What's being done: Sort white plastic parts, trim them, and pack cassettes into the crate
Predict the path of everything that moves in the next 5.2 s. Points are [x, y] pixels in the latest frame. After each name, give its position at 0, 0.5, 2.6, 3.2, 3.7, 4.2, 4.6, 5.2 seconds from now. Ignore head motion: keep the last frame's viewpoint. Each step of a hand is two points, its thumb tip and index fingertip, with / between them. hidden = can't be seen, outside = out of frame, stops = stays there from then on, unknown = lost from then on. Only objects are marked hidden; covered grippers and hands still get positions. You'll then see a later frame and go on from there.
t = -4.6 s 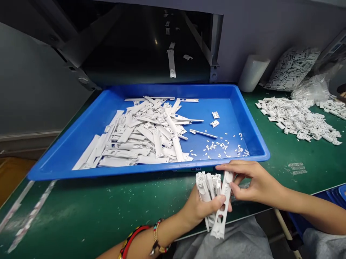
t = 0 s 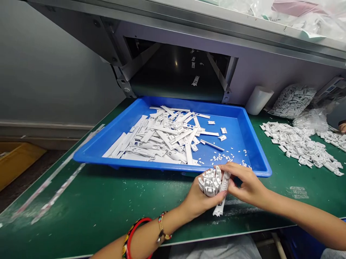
bundle of white plastic cassettes: [210, 182] [208, 179] hidden hidden [212, 186] [208, 182] [219, 203] [213, 192]
white plastic cassette strip: hidden hidden hidden hidden [227, 192] [223, 193] [230, 183] [227, 198]
right hand: [229, 178]/[212, 171] [224, 178]/[214, 167] [171, 120]/[167, 120] unknown

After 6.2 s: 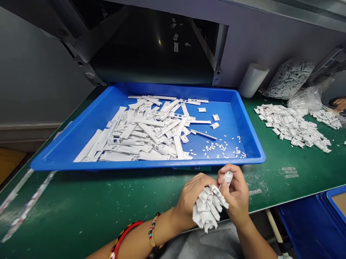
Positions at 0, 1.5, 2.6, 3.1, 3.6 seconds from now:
bundle of white plastic cassettes: [209, 207] [226, 195] [232, 193] [233, 190] hidden
left hand: [214, 191]/[216, 193] [225, 205]/[219, 188] [232, 203]/[224, 188] [232, 198]/[225, 189] [231, 194]/[224, 189]
right hand: [220, 183]/[221, 174] [181, 123]/[174, 115] [214, 130]/[209, 130] [151, 114]/[156, 116] [132, 142]/[122, 124]

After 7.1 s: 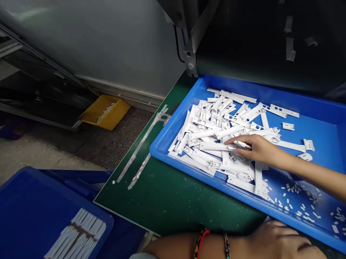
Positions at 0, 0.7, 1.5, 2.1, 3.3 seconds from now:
bundle of white plastic cassettes: hidden outside outside outside [311, 249]
white plastic cassette strip: hidden hidden [253, 173] outside outside
right hand: [232, 151]/[224, 146] [244, 170]/[237, 171] [265, 176]/[256, 171] outside outside

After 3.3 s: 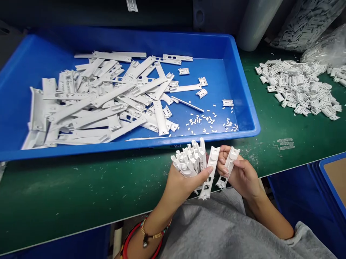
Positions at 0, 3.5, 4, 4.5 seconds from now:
bundle of white plastic cassettes: [192, 163] hidden hidden [246, 155]
white plastic cassette strip: [228, 168] [307, 169] [309, 170] hidden
right hand: [234, 160]/[220, 153] [314, 168]/[313, 168] [315, 167]/[316, 167] [318, 169]/[316, 169]

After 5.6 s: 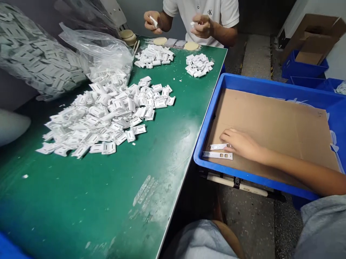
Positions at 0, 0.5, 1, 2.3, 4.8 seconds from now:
white plastic cassette strip: [222, 147] [218, 151] [216, 158] stops
right hand: [221, 149]/[220, 145] [217, 156]/[218, 153] [217, 156]/[221, 154] [213, 140]/[215, 141] [219, 148]/[221, 145]

